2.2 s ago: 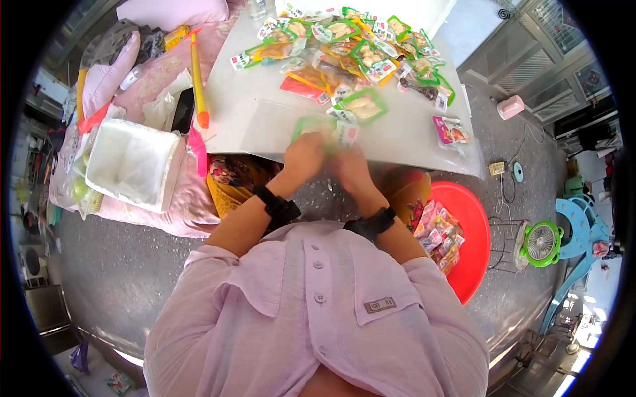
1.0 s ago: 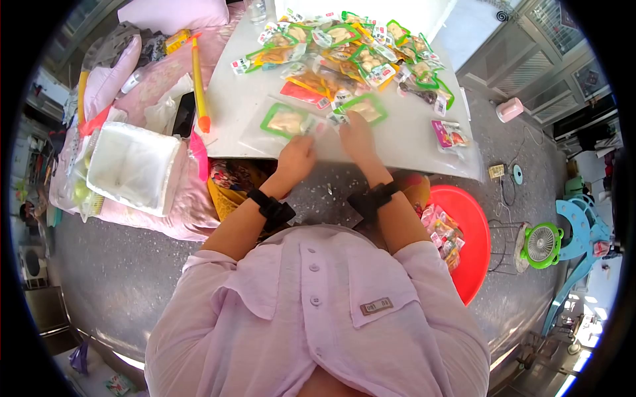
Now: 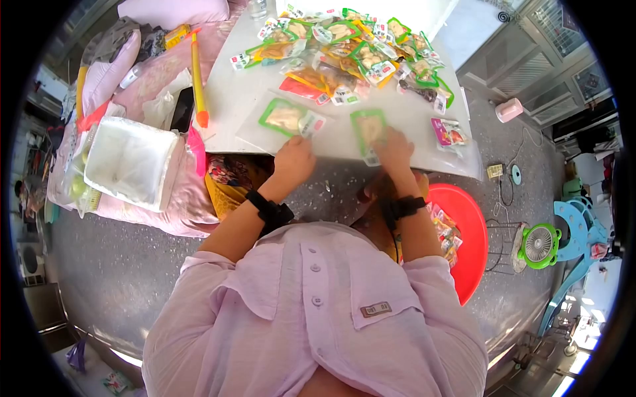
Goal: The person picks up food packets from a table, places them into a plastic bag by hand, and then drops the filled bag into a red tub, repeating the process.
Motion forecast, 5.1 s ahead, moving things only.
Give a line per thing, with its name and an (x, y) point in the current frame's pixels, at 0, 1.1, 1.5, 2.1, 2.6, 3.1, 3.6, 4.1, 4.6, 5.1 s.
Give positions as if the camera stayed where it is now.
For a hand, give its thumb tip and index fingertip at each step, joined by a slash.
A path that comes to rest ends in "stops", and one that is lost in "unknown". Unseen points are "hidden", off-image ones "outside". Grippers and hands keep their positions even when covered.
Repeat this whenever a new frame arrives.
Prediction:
green food packet: (371, 135) (335, 154) (312, 139) (293, 134) (286, 131) (282, 125) (279, 126) (279, 129) (274, 134) (274, 134)
left hand: (308, 152)/(307, 147) (305, 145)/(304, 143) (310, 150)/(311, 144) (312, 151)/(311, 147) (312, 151)/(310, 146) (306, 143)/(313, 128) (304, 149)/(305, 139) (307, 150)/(305, 136) (296, 153)/(294, 133) (299, 151)/(295, 130)
right hand: (375, 144)/(384, 130) (345, 147)/(343, 139) (327, 134)/(326, 127) (325, 142)/(324, 143) (337, 132)/(334, 132) (382, 95)/(385, 91) (348, 79)/(350, 68) (359, 86)/(357, 78) (385, 92)/(385, 86) (425, 71)/(431, 71)

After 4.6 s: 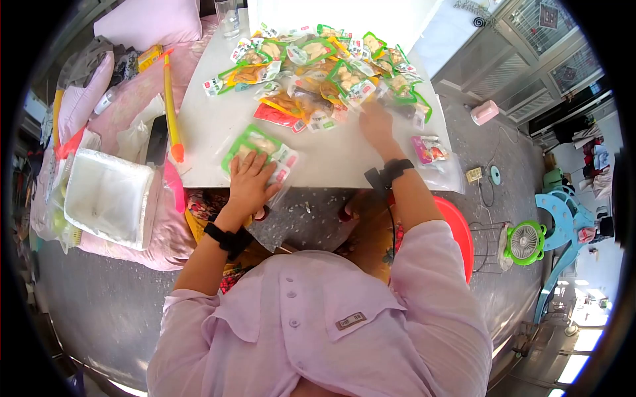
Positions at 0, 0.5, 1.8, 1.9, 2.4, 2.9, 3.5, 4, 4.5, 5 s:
green food packet: (400, 84) (401, 83) (404, 86) (393, 96) (301, 173) (312, 183) (338, 184) (328, 196) (322, 196) (319, 197)
left hand: (276, 186)/(272, 165) (279, 184)/(273, 162) (278, 184)/(274, 163) (277, 184)/(273, 164) (315, 194)/(312, 171) (320, 198)/(325, 180) (315, 208)/(308, 196) (284, 188)/(282, 184) (289, 187)/(286, 184) (281, 180)/(278, 181)
right hand: (364, 114)/(363, 108) (403, 87)/(408, 87) (407, 107)/(406, 105) (400, 120)/(399, 117) (333, 203)/(328, 193) (338, 210)/(330, 201) (355, 197)/(355, 193) (347, 201)/(349, 202) (341, 198)/(343, 197) (339, 197)/(339, 195)

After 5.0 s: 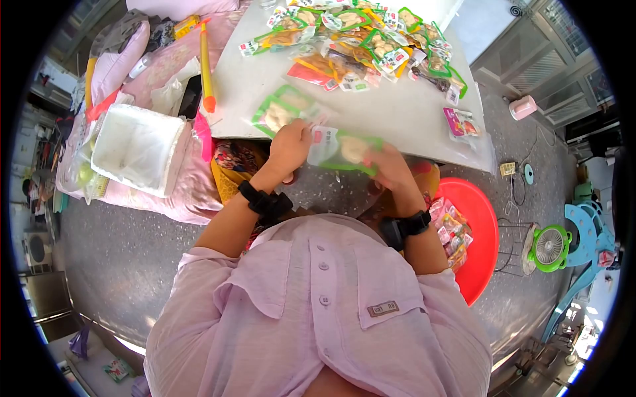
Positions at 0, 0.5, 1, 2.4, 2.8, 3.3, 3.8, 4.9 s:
clear plastic bag: (285, 115) (288, 115) (294, 118) (327, 182) (367, 182) (467, 231) (455, 228) hidden
green food packet: (345, 150) (338, 134) (307, 116) hidden hidden hidden hidden hidden
left hand: (308, 129)/(305, 132) (311, 136)/(312, 131) (321, 145)/(321, 139) (335, 162)/(345, 158) (357, 182)/(368, 173) (294, 186)/(295, 185) (291, 186)/(291, 182) (163, 143)/(155, 140)
right hand: (365, 152)/(365, 151) (356, 141)/(354, 137) (330, 138)/(326, 132) (383, 180)/(385, 178) (424, 205)/(423, 203) (475, 237)/(473, 237) (465, 226)/(465, 227) (421, 182)/(435, 171)

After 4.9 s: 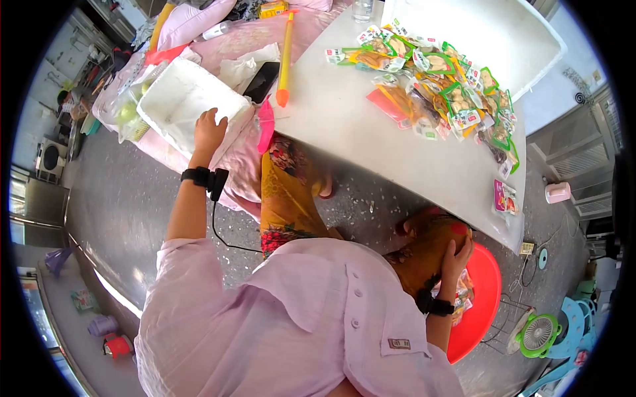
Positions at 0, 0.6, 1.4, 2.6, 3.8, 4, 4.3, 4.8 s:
clear plastic bag: hidden (188, 111) (351, 121) (355, 119) (359, 126) (360, 126) (361, 127) (365, 131)
yellow food packet: hidden hidden (405, 104) (412, 105) (423, 174) (427, 175) (426, 175) (423, 166)
left hand: (223, 118)/(215, 110) (207, 122)/(206, 122) (371, 156)/(367, 155) (378, 152)/(375, 149) (382, 157)/(380, 152) (381, 157)/(379, 152) (382, 157)/(381, 151) (388, 161)/(387, 155)
right hand: (454, 242)/(468, 236) (453, 243)/(468, 237) (423, 174)/(426, 169) (442, 146)/(439, 145) (433, 199)/(434, 185) (440, 192)/(443, 180) (440, 189)/(442, 178) (425, 182)/(432, 170)

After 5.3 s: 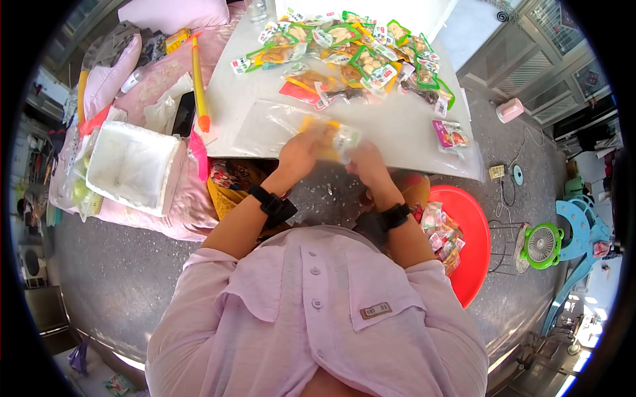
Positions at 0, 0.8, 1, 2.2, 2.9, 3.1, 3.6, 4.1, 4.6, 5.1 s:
clear plastic bag: (282, 129) (289, 127) (286, 123) (291, 115) (291, 115) (291, 115) (291, 115) (276, 123) (276, 126) (281, 128)
yellow food packet: (329, 138) (303, 127) (300, 120) (296, 113) (296, 113) (296, 113) (296, 113) (291, 118) (283, 121) (280, 120)
yellow food packet: (313, 79) (313, 79) (313, 79) (322, 74) (310, 67) (290, 53) (333, 122) (355, 139) (328, 138) (302, 133)
left hand: (316, 143)/(317, 139) (315, 153)/(317, 148) (308, 151)/(311, 146) (309, 91)/(321, 79) (308, 79)/(312, 72) (296, 54)/(287, 56) (326, 142)/(330, 134) (302, 143)/(297, 140) (303, 142)/(302, 139) (311, 150)/(313, 142)
right hand: (349, 151)/(348, 143) (324, 144)/(318, 143) (321, 139)/(315, 135) (341, 133)/(341, 126) (340, 134)/(340, 128) (339, 134)/(339, 127) (348, 135)/(346, 125) (365, 145)/(364, 135) (339, 142)/(335, 132) (317, 140)/(312, 136)

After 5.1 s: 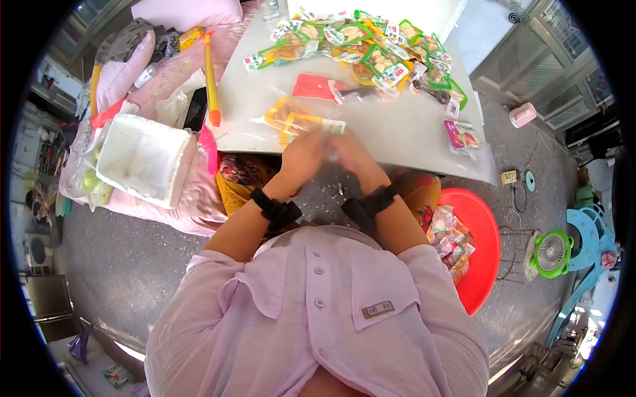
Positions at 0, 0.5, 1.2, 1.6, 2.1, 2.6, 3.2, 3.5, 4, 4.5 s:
yellow food packet: (311, 128) (289, 127) (285, 127) (285, 127) (285, 127) (285, 127) (285, 127) (285, 127) (282, 130) (281, 132)
yellow food packet: hidden (350, 53) (350, 53) (350, 53) (353, 55) (350, 58) (361, 124) (365, 135) (358, 154) (340, 153)
left hand: (320, 146)/(322, 138) (312, 152)/(310, 149) (328, 108)/(328, 99) (366, 82)/(368, 79) (368, 76)/(363, 70) (346, 58)/(343, 54) (345, 139)/(345, 127) (353, 152)/(351, 142) (308, 147)/(305, 143) (309, 152)/(307, 148)
right hand: (327, 136)/(321, 132) (318, 140)/(312, 140) (376, 122)/(377, 117) (382, 129)/(383, 126) (383, 129)/(383, 125) (381, 130)/(382, 126) (377, 150)/(372, 135) (373, 156)/(375, 141) (377, 166)/(375, 155) (360, 162)/(354, 150)

